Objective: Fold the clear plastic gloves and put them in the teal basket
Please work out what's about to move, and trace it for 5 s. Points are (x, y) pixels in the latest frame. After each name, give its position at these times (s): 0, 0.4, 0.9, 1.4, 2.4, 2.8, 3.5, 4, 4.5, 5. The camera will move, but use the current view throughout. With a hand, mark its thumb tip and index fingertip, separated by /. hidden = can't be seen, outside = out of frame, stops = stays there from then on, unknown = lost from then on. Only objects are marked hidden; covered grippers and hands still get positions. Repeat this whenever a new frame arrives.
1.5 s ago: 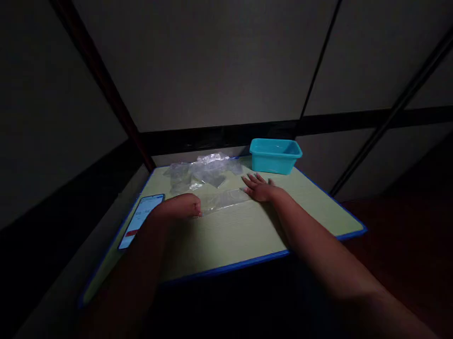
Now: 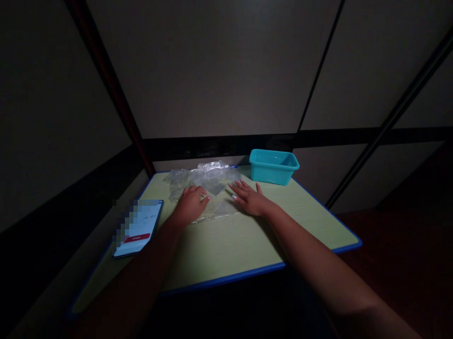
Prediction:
clear plastic glove: (219, 207) (215, 210) (217, 210) (217, 207) (216, 203) (216, 203) (226, 207) (228, 208) (226, 206) (230, 204)
left hand: (209, 197)/(207, 196) (207, 205)/(203, 203) (205, 204)/(204, 202) (206, 196)/(208, 194) (208, 197)/(206, 186) (205, 196)/(205, 192) (233, 214)/(229, 198) (232, 218)/(227, 202) (226, 209)/(224, 193) (225, 211)/(223, 197)
right hand: (233, 198)/(229, 186) (224, 209)/(218, 196) unknown

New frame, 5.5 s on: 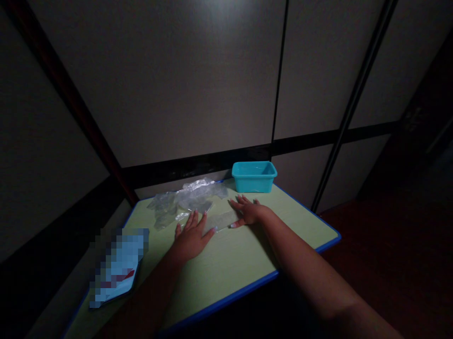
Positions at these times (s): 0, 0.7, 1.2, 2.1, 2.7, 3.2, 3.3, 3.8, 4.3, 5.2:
clear plastic glove: (221, 220) (209, 226) (215, 223) (219, 222) (215, 225) (218, 223) (217, 223) (221, 221) (224, 219) (226, 218)
left hand: (213, 228)/(206, 213) (205, 227)/(206, 215) (207, 226)/(208, 215) (211, 228)/(205, 213) (213, 231)/(209, 215) (212, 231)/(207, 215) (209, 230)/(204, 214) (215, 229)/(214, 214) (220, 237)/(222, 224) (218, 238)/(219, 220)
right hand: (230, 229)/(230, 199) (207, 230)/(204, 213) (220, 224)/(216, 209) (233, 214)/(229, 201) (218, 222)/(215, 209) unknown

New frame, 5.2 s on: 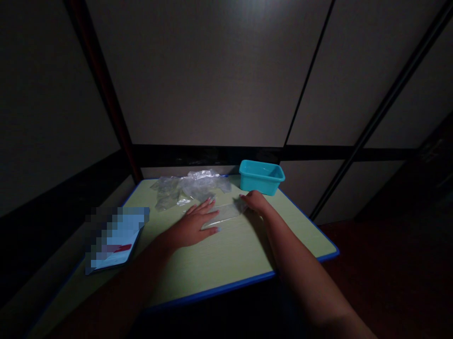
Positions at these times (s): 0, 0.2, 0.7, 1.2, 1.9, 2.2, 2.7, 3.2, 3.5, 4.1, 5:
clear plastic glove: (226, 213) (226, 213) (224, 213) (223, 209) (218, 203) (217, 199) (214, 206) (208, 216) (204, 214) (202, 216) (197, 219)
left hand: (216, 230)/(220, 213) (219, 233)/(217, 208) (224, 232)/(216, 211) (225, 231)/(218, 211) (227, 217)/(211, 200) (214, 209)/(214, 203) (208, 209)/(211, 196) (207, 201)/(210, 199) (203, 198)/(203, 201) (198, 201)/(194, 207) (188, 211)/(186, 216)
right hand: (240, 196)/(245, 204) (237, 198)/(242, 199) (240, 203)/(239, 193) (238, 197)/(237, 191) (225, 192)/(232, 188) (231, 185)/(231, 185) (219, 216)/(210, 201) (215, 222)/(209, 209) (214, 220)/(214, 215) (209, 220)/(214, 222) (204, 232)/(203, 211)

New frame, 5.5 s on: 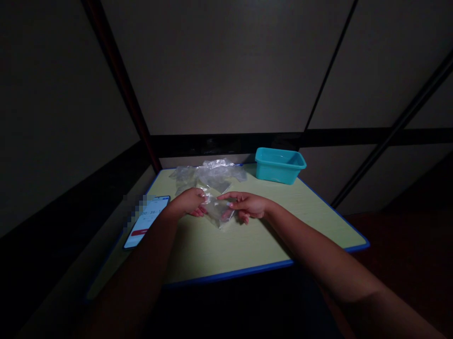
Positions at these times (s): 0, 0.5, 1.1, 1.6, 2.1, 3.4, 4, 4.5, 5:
clear plastic glove: (218, 208) (217, 212) (216, 210) (221, 216) (222, 218) (227, 215) stops
left hand: (207, 200)/(208, 202) (206, 201)/(207, 203) (206, 198)/(203, 200) (219, 203)/(221, 197) (223, 206)/(229, 197) (233, 224)/(228, 197) (233, 231)/(227, 197) (236, 226)/(224, 196) (236, 226)/(223, 196)
right hand: (228, 206)/(219, 200) (226, 215)/(220, 205) (226, 218)/(224, 211) (228, 218)/(224, 214) (227, 215)/(229, 212) (239, 211)/(233, 208) (234, 216)/(229, 194) (240, 199)/(240, 193) (232, 211)/(240, 209)

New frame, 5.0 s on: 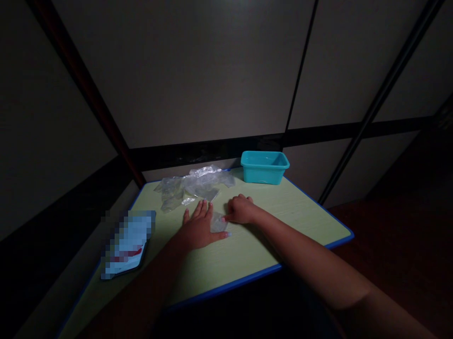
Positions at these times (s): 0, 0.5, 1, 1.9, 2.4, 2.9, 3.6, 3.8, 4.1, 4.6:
right hand: (222, 220)/(231, 216) (222, 217)/(224, 210) (229, 216)/(225, 216) (228, 219)/(234, 220) (229, 210)/(233, 209) (224, 209)/(229, 212) (225, 218)/(218, 200) (226, 212)/(220, 196) (226, 211)/(221, 197) (229, 204)/(225, 194)

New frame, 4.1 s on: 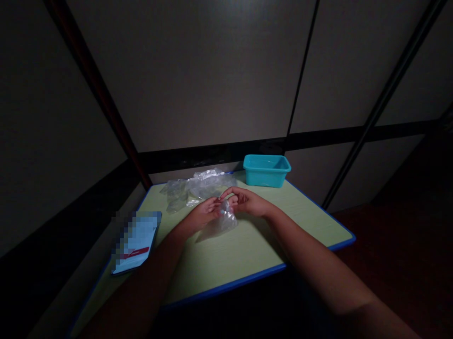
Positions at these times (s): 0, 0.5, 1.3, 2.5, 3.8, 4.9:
clear plastic glove: (222, 220) (222, 219) (226, 222) hidden (273, 208) (240, 210)
teal plastic basket: (266, 170) (266, 170) (266, 170) hidden (236, 219) (236, 219)
left hand: (225, 212)/(225, 201) (224, 211)/(223, 212) (228, 218)/(227, 214) (212, 194)/(215, 206) (206, 191)/(212, 196) (203, 191)/(211, 196)
right hand: (229, 212)/(224, 199) (231, 206)/(228, 196) (229, 195)/(234, 204) unknown

